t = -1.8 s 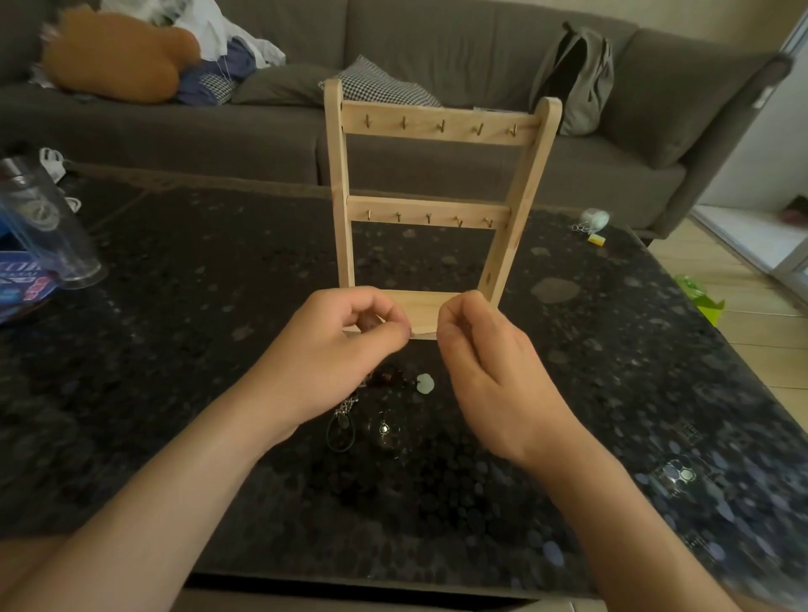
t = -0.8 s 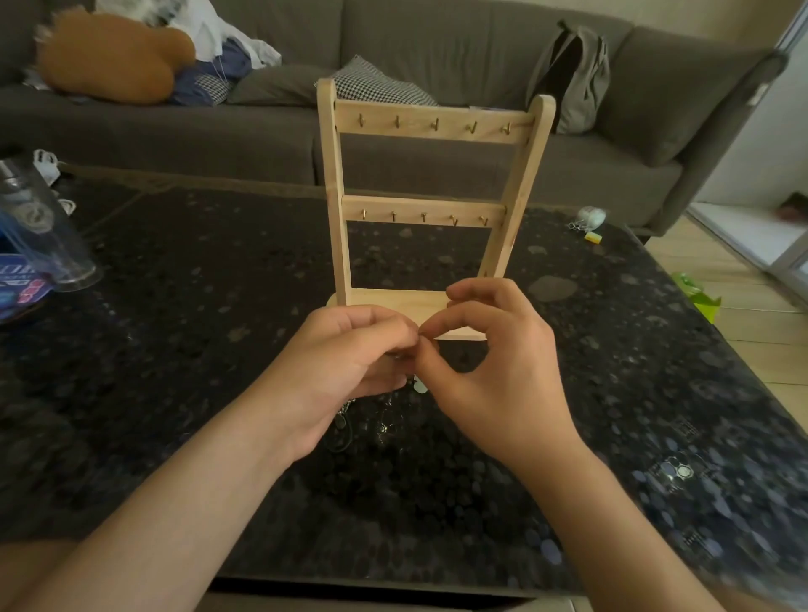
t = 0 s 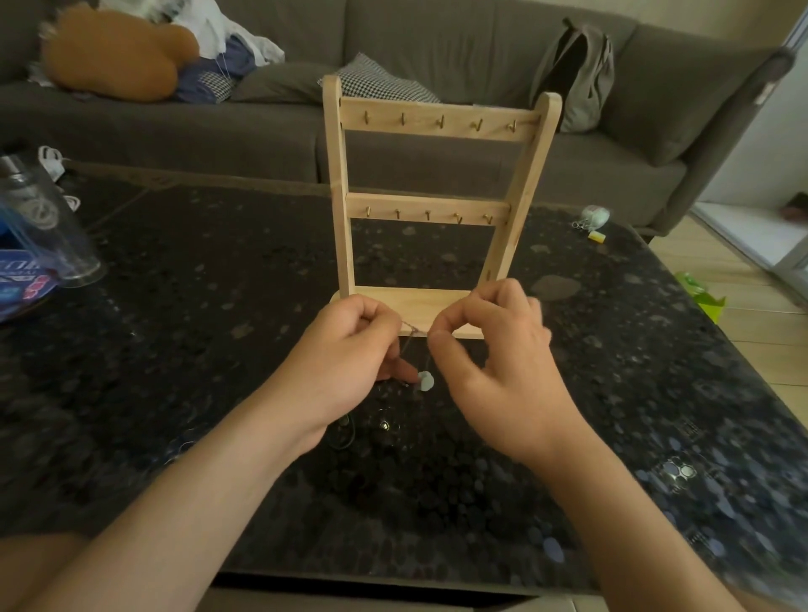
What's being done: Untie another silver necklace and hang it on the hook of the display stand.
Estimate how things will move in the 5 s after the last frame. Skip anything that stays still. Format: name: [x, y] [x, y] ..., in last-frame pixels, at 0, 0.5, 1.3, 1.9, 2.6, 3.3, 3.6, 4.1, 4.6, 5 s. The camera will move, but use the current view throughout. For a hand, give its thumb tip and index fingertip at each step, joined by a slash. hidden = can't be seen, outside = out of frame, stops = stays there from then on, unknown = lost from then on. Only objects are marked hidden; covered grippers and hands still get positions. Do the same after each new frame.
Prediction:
silver chain necklace: [415, 339] [419, 350] [408, 348] [407, 360] [420, 354] [401, 352] [404, 355] [419, 352] [419, 364] [414, 355]
left hand: [389, 318]/[400, 334] [402, 331]/[413, 320] [402, 311]/[417, 344] [410, 332]/[424, 353] [406, 359]/[426, 363] [390, 323]/[401, 345] [390, 338]/[409, 353] [410, 364]/[420, 368] [421, 329]/[413, 367] [371, 298]/[409, 355]
right hand: [433, 332]/[427, 343] [442, 320]/[433, 332] [419, 339]/[416, 349] [433, 341]/[423, 347] [442, 327]/[433, 334] [411, 346]/[415, 332] [426, 336]/[421, 336] [449, 306]/[441, 340] [450, 344]/[496, 351] [436, 329]/[436, 339]

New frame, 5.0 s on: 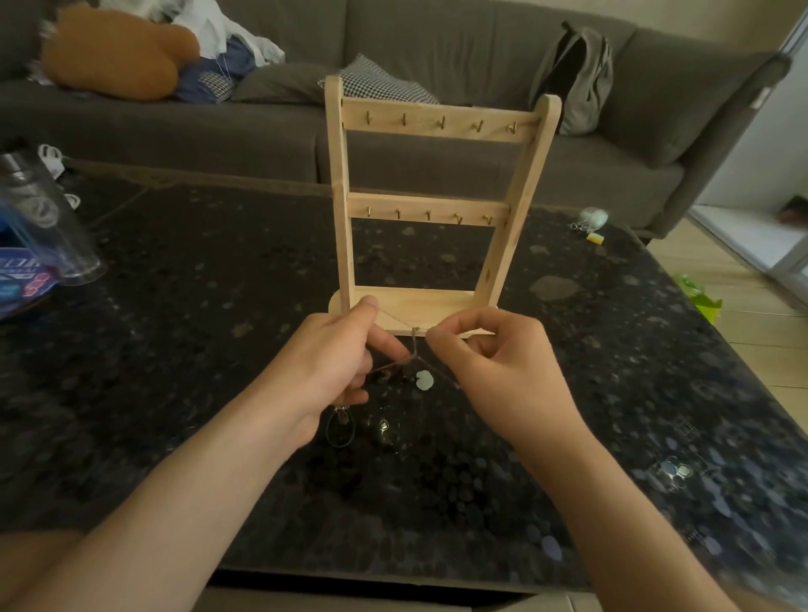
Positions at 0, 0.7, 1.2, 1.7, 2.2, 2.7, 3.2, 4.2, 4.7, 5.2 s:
silver chain necklace: [414, 353] [396, 374] [391, 368] [403, 366] [428, 349] [438, 361] [446, 388] [437, 408] [446, 392] [433, 379]
left hand: [371, 297]/[409, 354] [388, 297]/[407, 320] [380, 300]/[386, 328] [380, 314]/[404, 337] [431, 354]/[422, 337] [426, 354]/[426, 346] [441, 380]/[437, 371] [435, 365]/[453, 389] [439, 378]/[453, 386] [421, 340]/[433, 346]
right hand: [436, 328]/[436, 337] [414, 354]/[391, 359] [412, 356]/[411, 354] [425, 347]/[418, 358] [447, 329]/[434, 349] [463, 364]/[465, 353] [467, 378]/[460, 379] [477, 389]/[482, 390] [479, 375]/[485, 366] [469, 373]/[476, 339]

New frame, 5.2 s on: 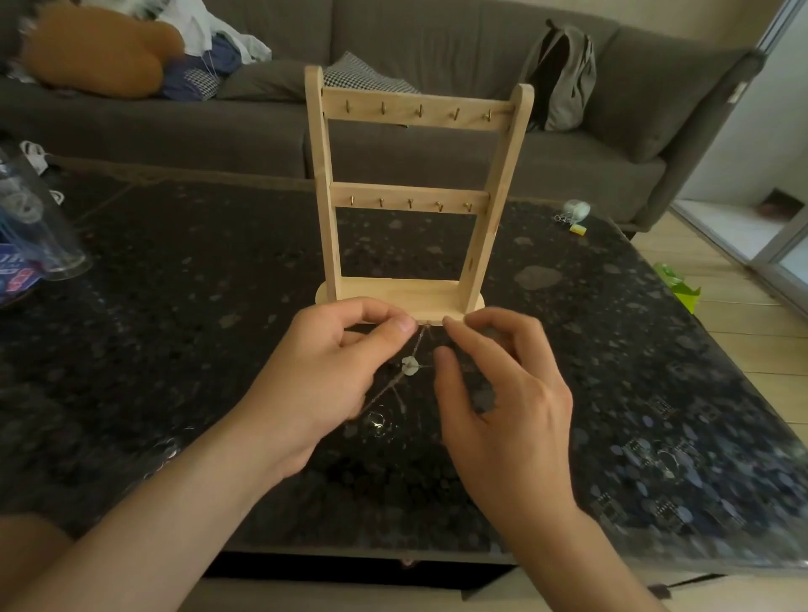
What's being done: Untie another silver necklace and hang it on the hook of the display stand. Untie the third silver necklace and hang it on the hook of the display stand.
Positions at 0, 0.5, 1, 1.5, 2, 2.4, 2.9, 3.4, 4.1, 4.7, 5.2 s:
silver chain necklace: [413, 357] [423, 357] [415, 364] [414, 371] [436, 366] [434, 379] [435, 375] [446, 367] [439, 360] [435, 379] [439, 380]
left hand: [401, 320]/[413, 327] [413, 321]/[425, 333] [419, 342]/[429, 345] [344, 303]/[359, 298] [426, 364]/[433, 359] [421, 388]/[426, 377] [416, 393]/[414, 382] [423, 372]/[456, 389] [429, 361]/[436, 366] [425, 355]/[439, 364] [423, 356]/[436, 355]
right hand: [447, 351]/[454, 319] [418, 366]/[444, 319] [426, 359]/[448, 308] [445, 358]/[472, 302] [452, 357]/[466, 308] [447, 382]/[458, 321] [435, 377]/[450, 289] [432, 396]/[440, 294] [441, 384]/[462, 302] [450, 360]/[444, 348] [451, 360]/[447, 377]

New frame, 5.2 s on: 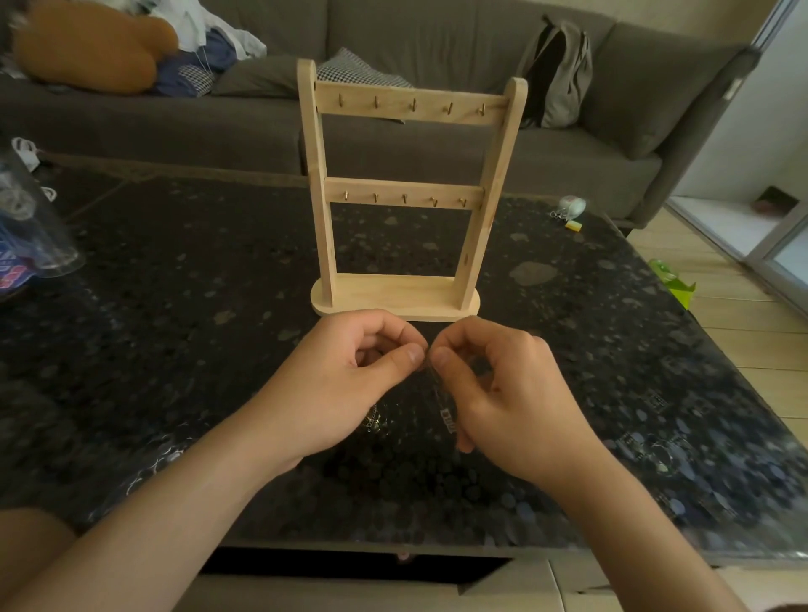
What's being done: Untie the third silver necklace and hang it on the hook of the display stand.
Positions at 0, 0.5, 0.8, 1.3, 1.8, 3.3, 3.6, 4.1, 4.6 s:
silver chain necklace: [433, 375] [431, 356] [433, 363] [436, 364] [437, 361] [418, 384] [420, 376] [424, 363] [423, 375]
left hand: [417, 351]/[430, 350] [406, 337]/[420, 319] [401, 347]/[410, 336] [429, 380]/[421, 369] [429, 357]/[434, 352] [421, 355]/[424, 386] [418, 375]/[422, 391] [418, 337]/[398, 345] [429, 386]/[427, 371]
right hand: [445, 354]/[441, 372] [454, 348]/[449, 371] [450, 346]/[444, 373] [450, 339]/[443, 369] [451, 332]/[441, 365] [428, 374]/[474, 322] [426, 375]/[462, 335] [429, 365]/[458, 343] [428, 361]/[451, 347]

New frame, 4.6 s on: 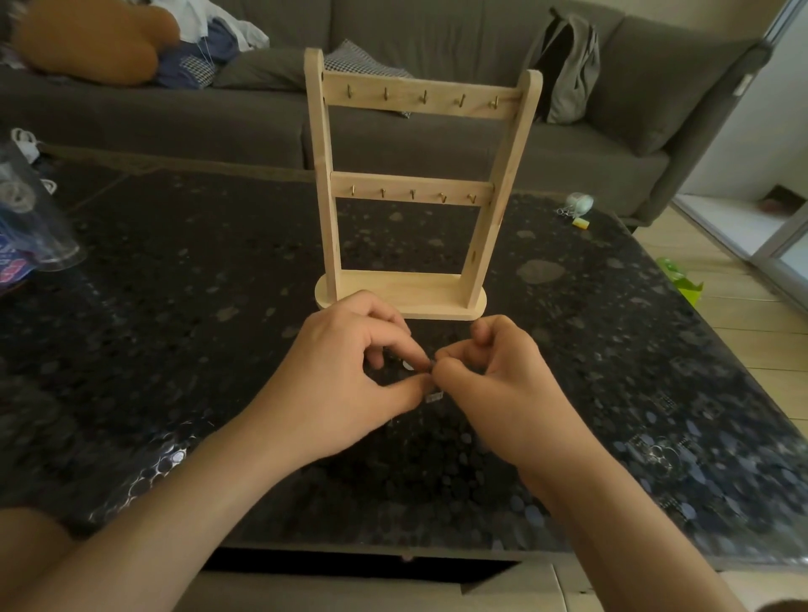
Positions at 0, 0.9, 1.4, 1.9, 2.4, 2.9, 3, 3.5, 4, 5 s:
silver chain necklace: [432, 376] [412, 392] [420, 375] [423, 378] [421, 375] [414, 366] [415, 364] [399, 358] [394, 349] [403, 345]
left hand: [439, 388]/[436, 372] [418, 348]/[416, 379] [411, 329]/[433, 361] [431, 331]/[442, 347] [425, 350]/[431, 345] [416, 326]/[425, 360] [417, 313]/[428, 347] [404, 299]/[417, 315] [393, 289]/[409, 311] [392, 286]/[410, 299]
right hand: [437, 362]/[460, 347] [420, 365]/[437, 360] [429, 344]/[447, 331] [443, 338]/[468, 315] [439, 347]/[463, 328] [424, 338]/[442, 318] [429, 328]/[436, 309] [420, 310]/[417, 314] [411, 315]/[430, 303] [429, 321]/[425, 295]

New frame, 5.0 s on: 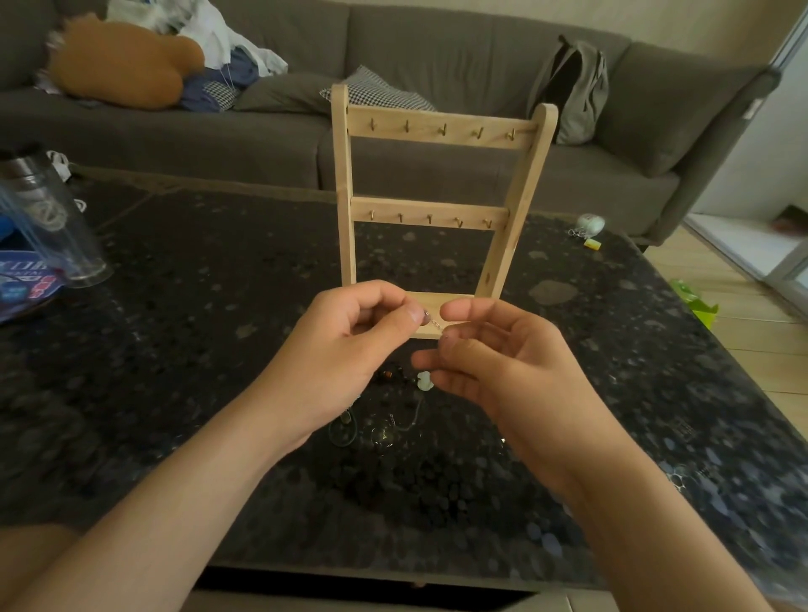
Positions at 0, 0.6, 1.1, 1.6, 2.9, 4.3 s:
left hand: [412, 311]/[429, 323] [414, 305]/[430, 321] [418, 318]/[433, 329] [424, 339]/[437, 355] [429, 346]/[435, 344] [419, 349]/[421, 347]
right hand: [447, 345]/[444, 319] [446, 362]/[435, 331] [439, 351]/[431, 325] [447, 348]/[474, 318] [448, 336]/[463, 314] [437, 354]/[438, 353]

